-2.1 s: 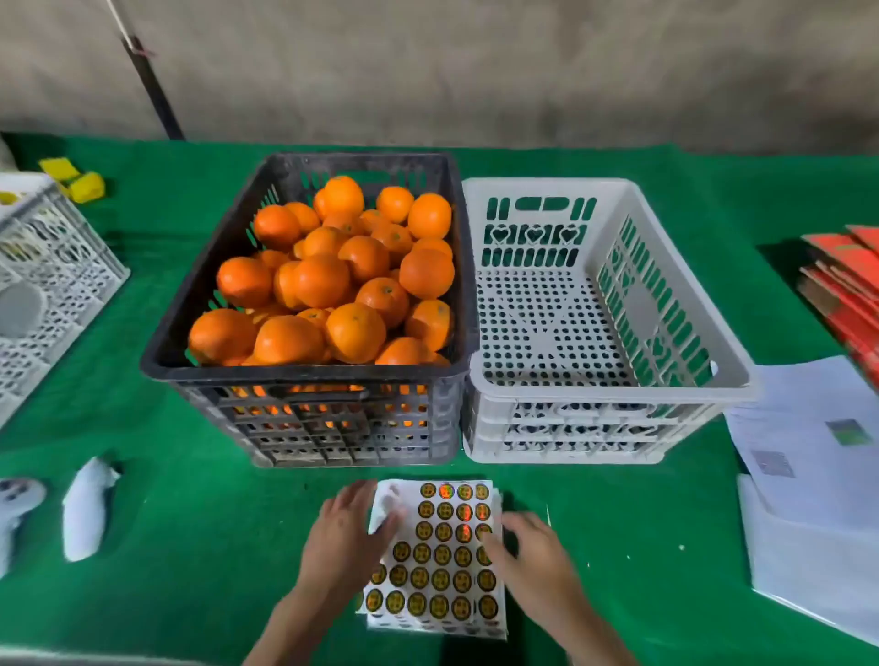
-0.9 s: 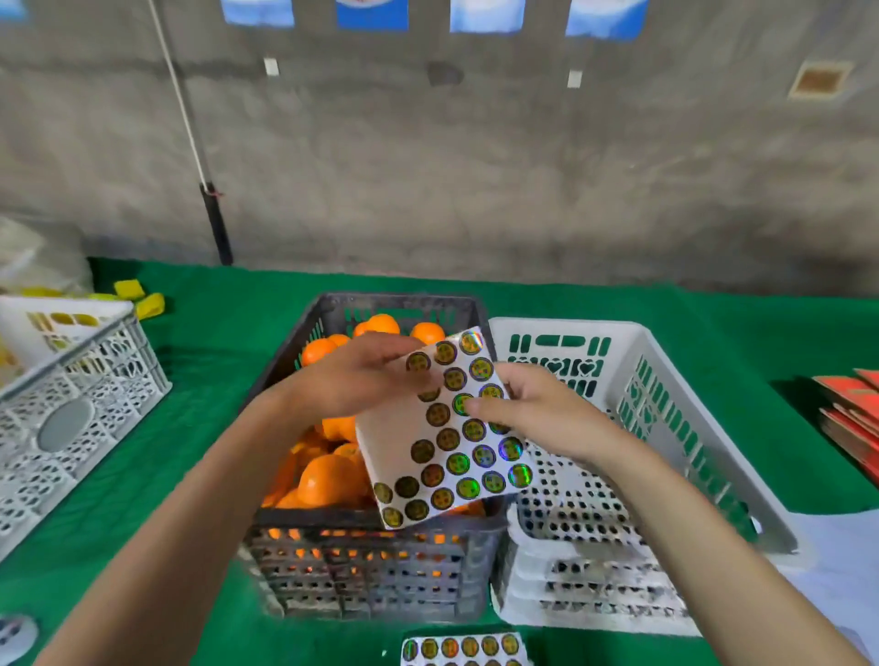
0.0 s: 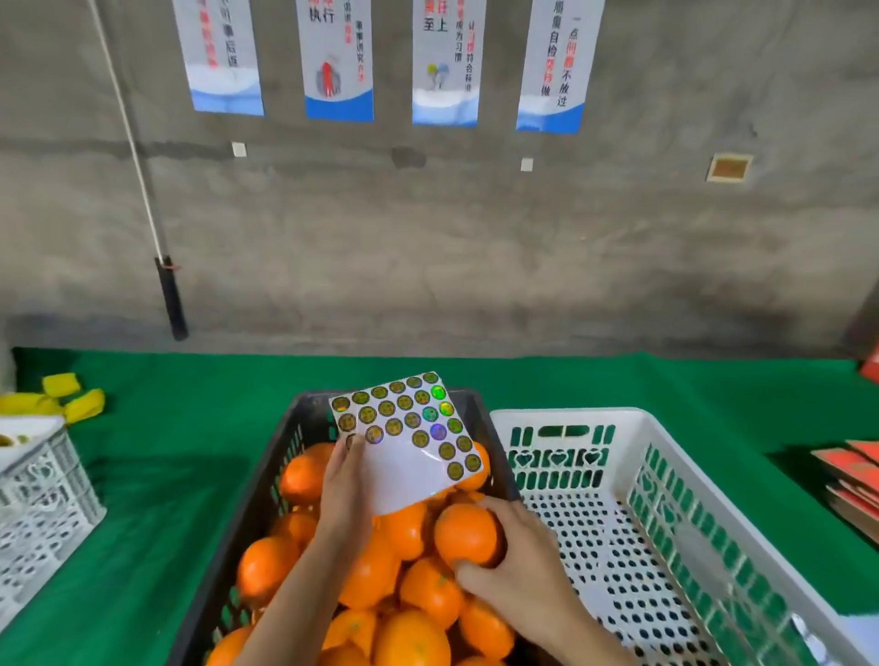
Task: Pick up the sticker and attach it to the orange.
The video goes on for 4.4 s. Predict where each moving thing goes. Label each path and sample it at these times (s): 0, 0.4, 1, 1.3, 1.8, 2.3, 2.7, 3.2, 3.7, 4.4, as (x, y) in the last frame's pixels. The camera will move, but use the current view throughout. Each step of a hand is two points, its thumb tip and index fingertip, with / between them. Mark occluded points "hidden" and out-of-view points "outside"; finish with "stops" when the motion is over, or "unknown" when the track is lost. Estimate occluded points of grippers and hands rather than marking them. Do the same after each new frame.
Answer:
sticker sheet: (405, 439) (405, 420) (440, 442) (449, 472) (485, 440) (520, 552) (512, 532) (534, 484) (531, 543) (522, 526)
orange: (466, 534) (431, 521) (422, 539) (421, 542) (392, 514) (407, 527) (425, 522) (442, 508) (455, 532) (449, 526)
left hand: (367, 441)/(369, 425) (388, 449)/(387, 434) (401, 435)/(426, 432) (412, 450)/(414, 506) (417, 492)/(422, 471) (445, 494)/(456, 489) (450, 480)/(453, 494) (449, 448)/(462, 460) (472, 480)/(486, 485) (467, 469)/(481, 491)
right hand: (455, 562)/(466, 494) (430, 523)/(423, 490) (446, 465)/(432, 445) (538, 450)/(490, 443) (521, 444)/(507, 434) (479, 478)/(510, 477) (468, 478)/(465, 461) (483, 477)/(476, 457) (484, 477)/(466, 463) (480, 483)/(472, 471)

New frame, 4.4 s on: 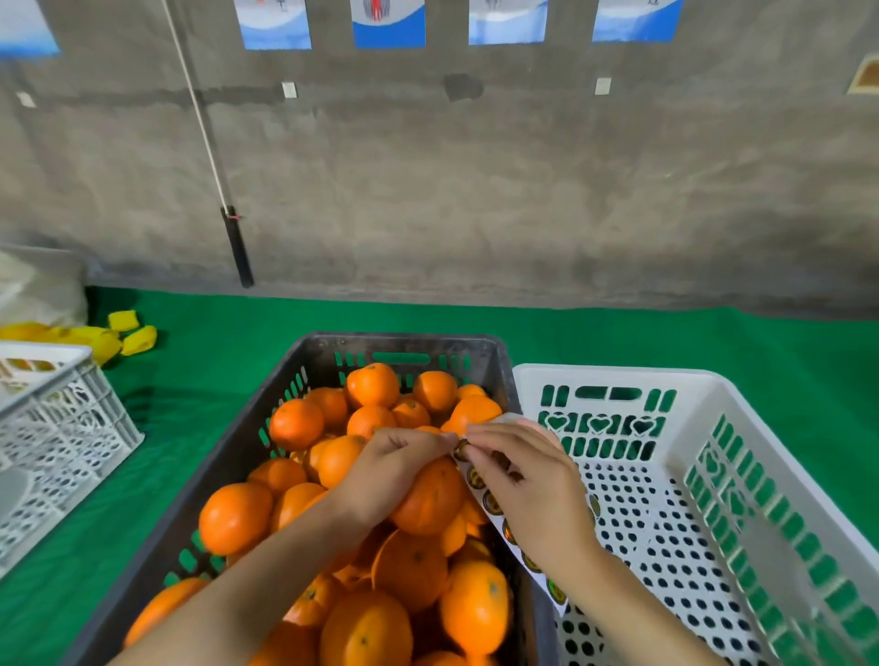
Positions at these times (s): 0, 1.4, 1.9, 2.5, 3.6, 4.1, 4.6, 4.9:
sticker sheet: (515, 508) (477, 435) (560, 384) (551, 365) (469, 399) (456, 425) (448, 411) (374, 381)
orange: (429, 496) (424, 476) (453, 460) (591, 521) hidden (565, 612) stops
left hand: (454, 429)/(472, 457) (440, 409)/(447, 417) (484, 445)/(473, 409) (575, 490)/(596, 439) (457, 449)/(475, 462) (455, 430)/(458, 478) (439, 421)/(440, 460) (362, 378)/(380, 384)
right hand: (468, 448)/(463, 432) (429, 503)/(435, 418) (595, 388)/(585, 366) (582, 395)/(565, 376) (476, 453)/(470, 432) (473, 460)/(463, 440) (469, 462)/(464, 459) (474, 479)/(474, 476)

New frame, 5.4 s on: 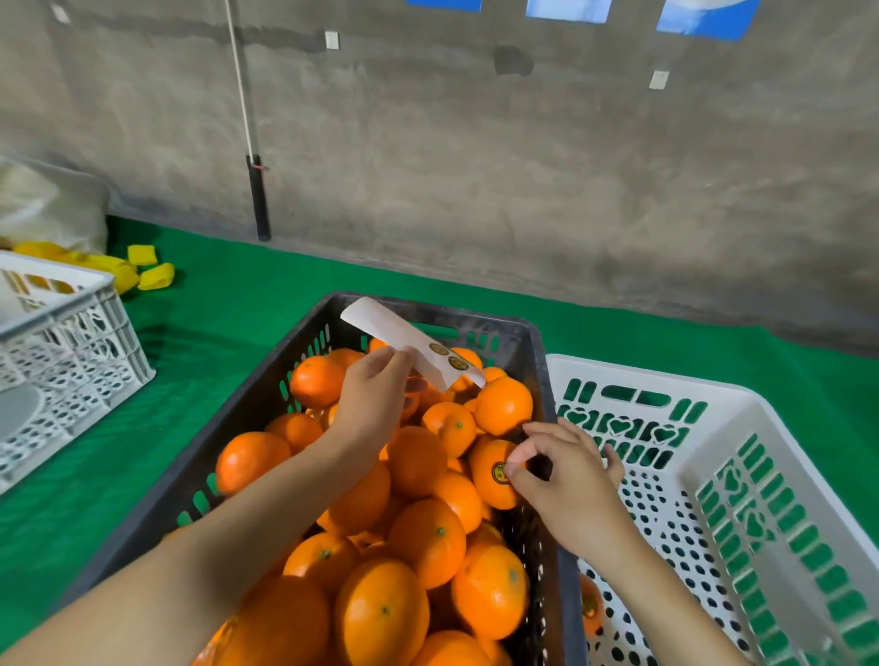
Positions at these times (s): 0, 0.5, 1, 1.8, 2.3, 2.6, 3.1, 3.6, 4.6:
sticker sheet: (412, 345) (419, 345) (416, 347) (430, 361) (442, 368) (468, 384) (463, 383) (434, 370) (437, 369)
orange: (496, 472) (495, 470) (498, 468) (584, 507) (575, 544) stops
left hand: (402, 342)/(421, 350) (415, 348)/(430, 356) (410, 347)/(425, 353) (417, 365)/(423, 353) (460, 395)/(450, 367) (482, 418)/(490, 397) (481, 418)/(494, 404) (436, 374)/(435, 367) (437, 373)/(433, 366)
right hand: (507, 463)/(504, 468) (494, 448)/(495, 430) (480, 487)/(495, 439) (556, 472)/(583, 469) (592, 494)/(587, 460) (510, 416)/(510, 393) (502, 430)/(492, 423) (448, 493)/(445, 491) (408, 550)/(415, 496)

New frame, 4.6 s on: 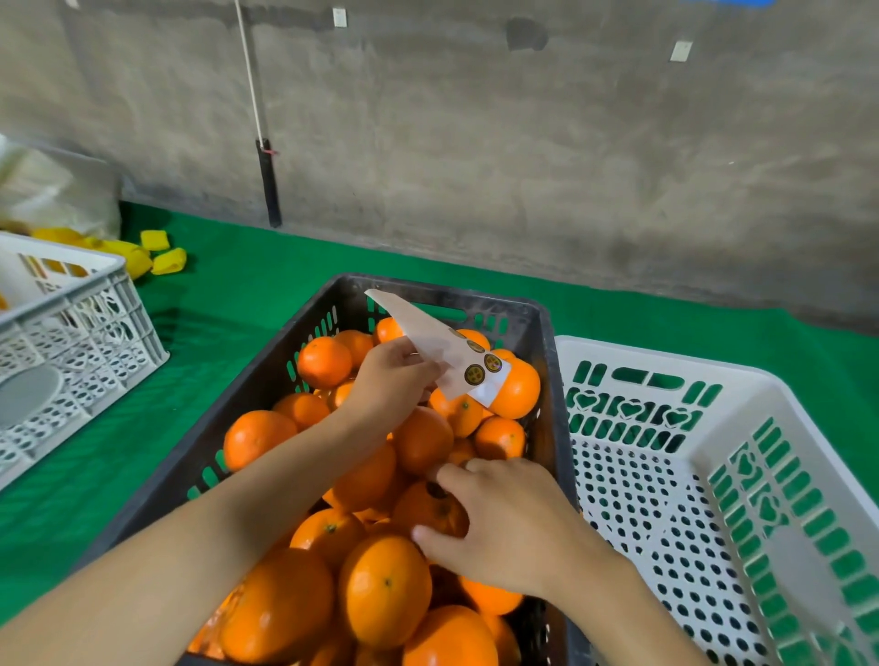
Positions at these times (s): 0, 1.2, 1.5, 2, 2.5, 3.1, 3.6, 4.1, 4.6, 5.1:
sticker sheet: (442, 349) (457, 360) (463, 360) (478, 348) (459, 360) (412, 332) stops
orange: (430, 515) (597, 510) (675, 542) stops
left hand: (442, 353)/(438, 347) (447, 352)/(444, 341) (454, 351)/(452, 330) (478, 363)/(483, 341) (492, 385)/(494, 374) (431, 334)/(426, 329) stops
right hand: (411, 526)/(419, 475) (605, 540)/(608, 487) (609, 452)/(610, 431) (499, 410)/(503, 372) (512, 416)/(509, 401) (523, 375)/(514, 379) (516, 374)/(517, 364) (519, 384)/(518, 388) (508, 383)/(512, 391) (508, 375)/(510, 382)

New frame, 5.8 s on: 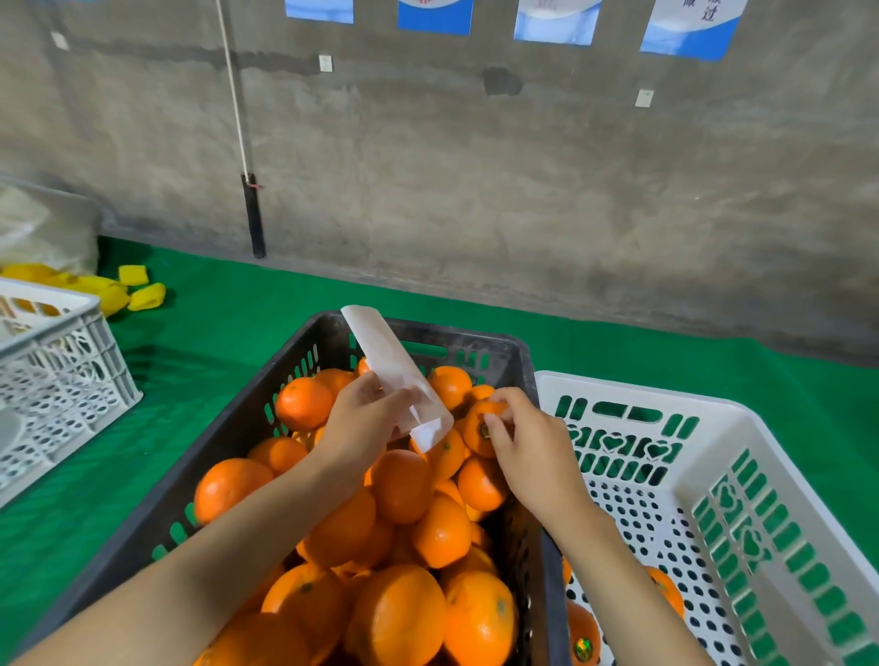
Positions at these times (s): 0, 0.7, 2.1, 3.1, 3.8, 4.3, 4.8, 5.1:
sticker sheet: (397, 375) (398, 373) (396, 373) (391, 364) (417, 406) (491, 411) (463, 433) (463, 423)
orange: (485, 427) (485, 427) (488, 426) (482, 417) (599, 585) (605, 569) stops
left hand: (416, 383)/(409, 376) (417, 384)/(406, 370) (417, 384)/(405, 368) (383, 390)/(380, 368) (413, 380)/(415, 376) (464, 414)/(475, 421) (465, 429)/(472, 424) (470, 417)/(475, 427)
right hand: (487, 411)/(484, 400) (506, 402)/(501, 406) (488, 415)/(512, 390) (470, 437)/(490, 389) (612, 559)/(604, 549) (469, 446)/(476, 414) (482, 454)/(488, 430) (481, 456)/(487, 440)

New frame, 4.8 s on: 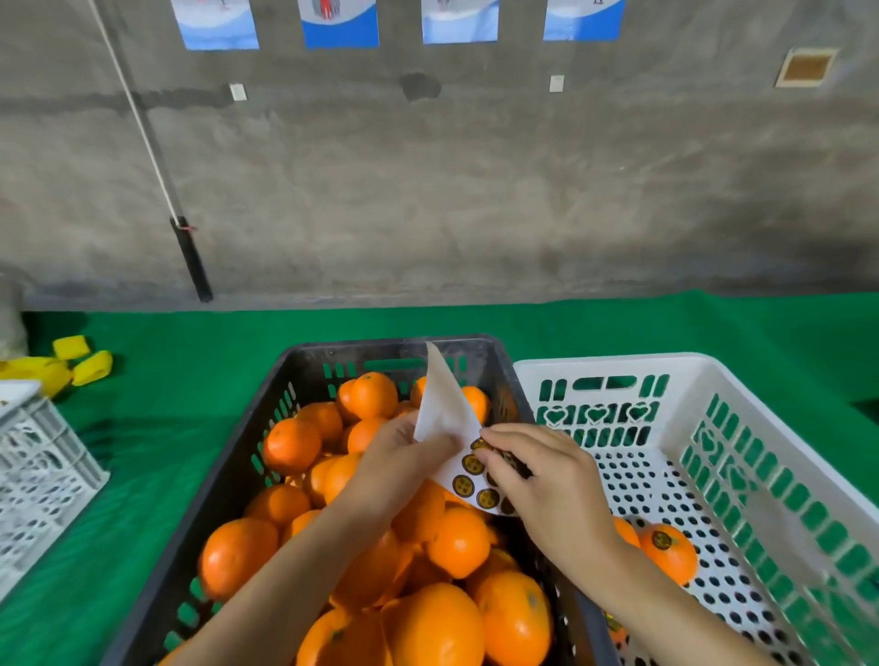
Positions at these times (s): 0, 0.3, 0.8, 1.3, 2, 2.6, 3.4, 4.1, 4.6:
sticker sheet: (460, 439) (458, 429) (464, 426) (409, 410) (416, 409) (414, 411) (412, 410) (414, 402) (419, 411)
orange: (514, 618) (514, 618) (514, 618) (514, 618) (514, 618) (514, 618) (513, 624) (538, 413) (579, 496)
left hand: (460, 435)/(466, 428) (464, 422)/(470, 431) (461, 420)/(466, 427) (402, 386)/(395, 395) (407, 388)/(398, 391) (404, 388)/(396, 389) (406, 387)/(397, 392) (385, 388)/(384, 388) (406, 386)/(405, 391)
right hand: (482, 456)/(483, 431) (482, 458)/(485, 441) (480, 455)/(482, 456) (485, 606)/(456, 567) (481, 592)/(481, 584) (480, 552)/(499, 577) (473, 586)/(484, 564) (521, 443)/(546, 380) (567, 522)/(569, 499)

